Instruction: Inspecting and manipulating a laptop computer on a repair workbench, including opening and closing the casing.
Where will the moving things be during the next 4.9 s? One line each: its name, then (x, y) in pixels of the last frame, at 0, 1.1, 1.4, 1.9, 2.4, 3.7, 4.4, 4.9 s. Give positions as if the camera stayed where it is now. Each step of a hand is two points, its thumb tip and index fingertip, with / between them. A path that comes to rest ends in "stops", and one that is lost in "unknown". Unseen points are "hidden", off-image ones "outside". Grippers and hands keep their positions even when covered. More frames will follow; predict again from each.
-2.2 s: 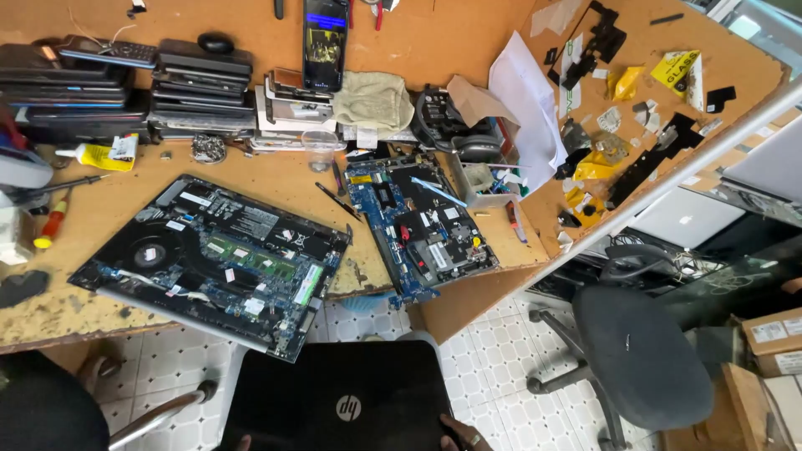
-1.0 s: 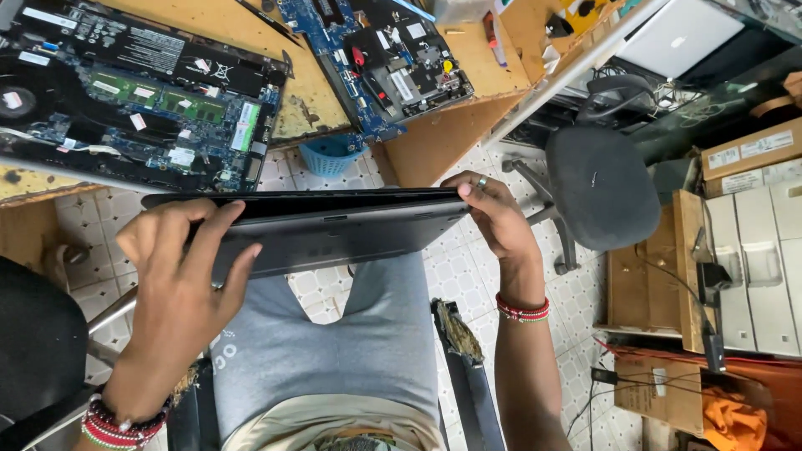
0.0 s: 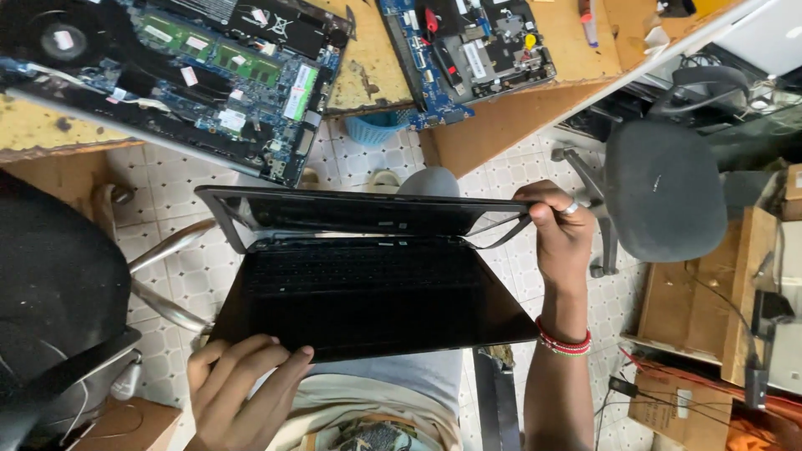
left hand: (307, 353)/(309, 354) (301, 352)/(306, 352) (307, 354)/(307, 361) (301, 355)/(307, 357) (279, 365)/(305, 362) (321, 424)/(315, 432) (233, 231)/(251, 231) (246, 230)/(254, 243)
right hand: (536, 207)/(522, 203) (533, 205)/(521, 201) (534, 205)/(520, 201) (537, 201)/(517, 200) (535, 194)/(516, 196) (524, 188)/(508, 187) (473, 240)/(464, 228) (472, 234)/(475, 251)

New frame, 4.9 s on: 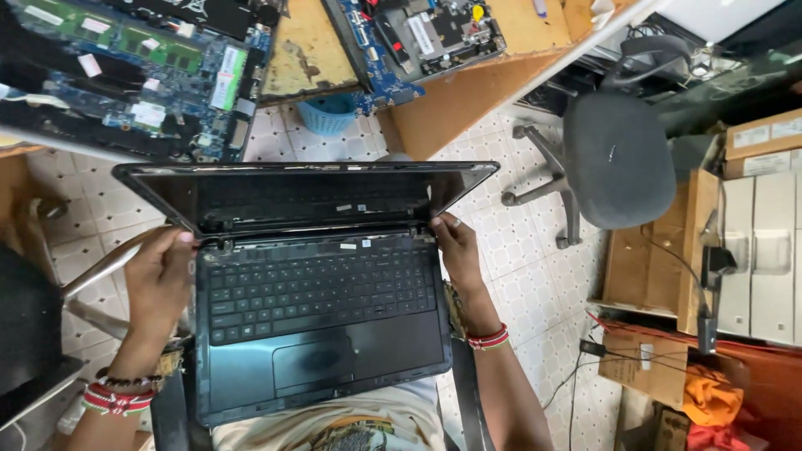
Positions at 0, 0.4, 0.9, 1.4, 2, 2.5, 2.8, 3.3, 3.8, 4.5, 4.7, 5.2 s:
black HP laptop: (318, 269) (320, 263) (324, 262) (324, 265) (324, 258) (324, 259) (325, 267) (323, 266) (324, 267) (311, 258) (310, 259) (317, 253)
left hand: (188, 236)/(199, 248) (186, 232)/(200, 244) (194, 238)/(201, 261) (190, 251)/(197, 278) (189, 250)/(200, 274) (192, 250)/(199, 277) (190, 248)/(201, 276) (195, 253)/(214, 255) (183, 251)/(204, 242) (148, 272)/(179, 259) (146, 273)/(177, 256) (145, 274)/(162, 244)
right hand: (434, 219)/(438, 236) (437, 218)/(437, 233) (444, 218)/(440, 233) (446, 227)/(441, 238) (448, 230)/(443, 230) (446, 227)/(440, 223) (442, 228)/(438, 234) (440, 228)/(428, 225) (441, 229)/(439, 248) (450, 227)/(450, 249) (450, 226)/(449, 249) (454, 225)/(443, 231)

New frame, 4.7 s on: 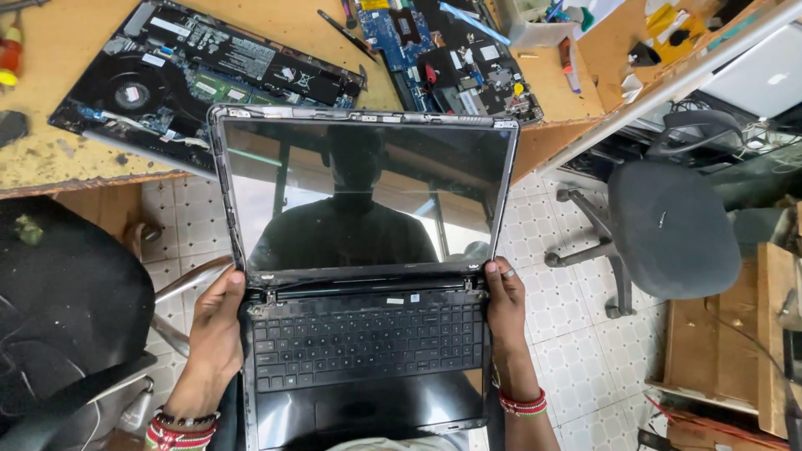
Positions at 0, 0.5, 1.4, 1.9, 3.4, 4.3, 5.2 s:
black HP laptop: (366, 279) (371, 276) (373, 276) (371, 276) (365, 271) (373, 260) (373, 264)
left hand: (241, 273)/(263, 264) (240, 274)/(255, 253) (250, 283)/(254, 257) (266, 287)/(261, 254) (251, 277)/(250, 263) (251, 276)/(256, 266) (251, 276)/(246, 265)
right hand: (490, 263)/(489, 285) (494, 265)/(484, 271) (496, 265)/(484, 263) (493, 268)/(483, 259) (495, 269)/(482, 254) (496, 282)/(486, 256) (498, 284)/(483, 254)

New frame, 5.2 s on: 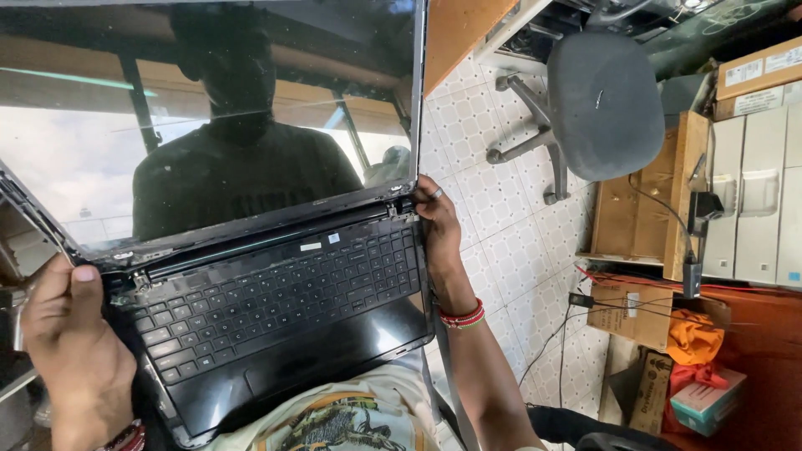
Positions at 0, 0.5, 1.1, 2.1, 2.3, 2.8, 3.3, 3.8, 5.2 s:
left hand: (84, 264)/(75, 249) (87, 263)/(88, 253) (83, 274)/(86, 250) (98, 296)/(78, 255) (90, 300)/(59, 250) (85, 308)/(61, 246) (102, 323)/(59, 243) (111, 306)/(67, 254) (97, 282)/(73, 245)
right hand: (421, 212)/(401, 178) (414, 218)/(404, 177) (415, 224)/(403, 178) (415, 230)/(404, 181) (420, 229)/(410, 181) (425, 227)/(413, 181) (423, 225)/(410, 181) (428, 224)/(417, 185) (421, 226)/(407, 183)

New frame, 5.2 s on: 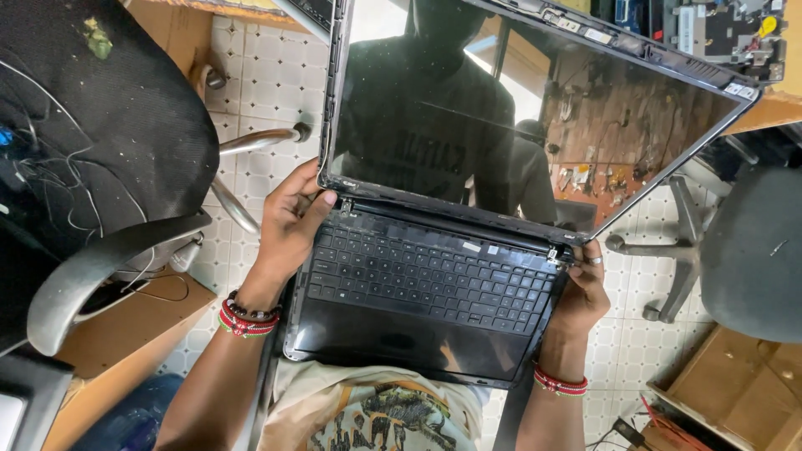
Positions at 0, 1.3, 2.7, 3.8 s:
left hand: (329, 192)/(334, 156) (319, 206)/(331, 154) (320, 202)/(327, 156) (343, 206)/(347, 175)
right hand: (574, 281)/(580, 236) (574, 279)/(582, 231) (590, 264)/(593, 227) (605, 254)/(607, 226)

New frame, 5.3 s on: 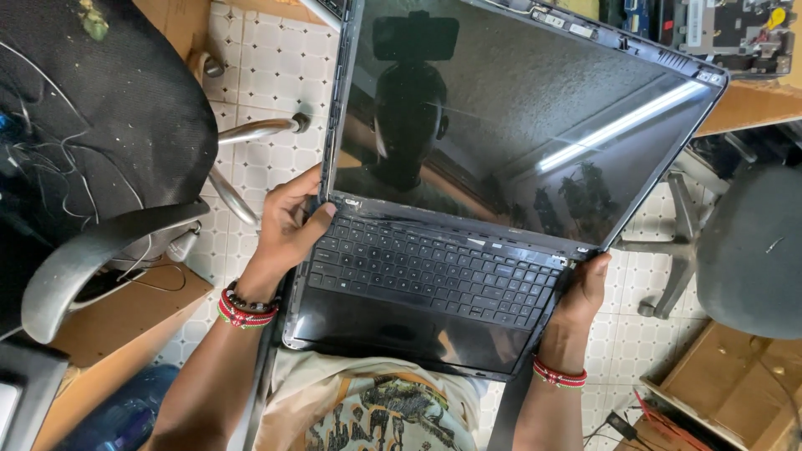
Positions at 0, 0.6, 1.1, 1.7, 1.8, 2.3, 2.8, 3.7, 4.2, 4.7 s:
left hand: (334, 201)/(343, 153) (333, 209)/(346, 159) (333, 212)/(344, 163) (346, 215)/(349, 161) (349, 217)/(348, 161) (346, 209)/(348, 152) (339, 208)/(345, 155) (332, 203)/(330, 148) (316, 194)/(335, 155) (328, 191)/(345, 166)

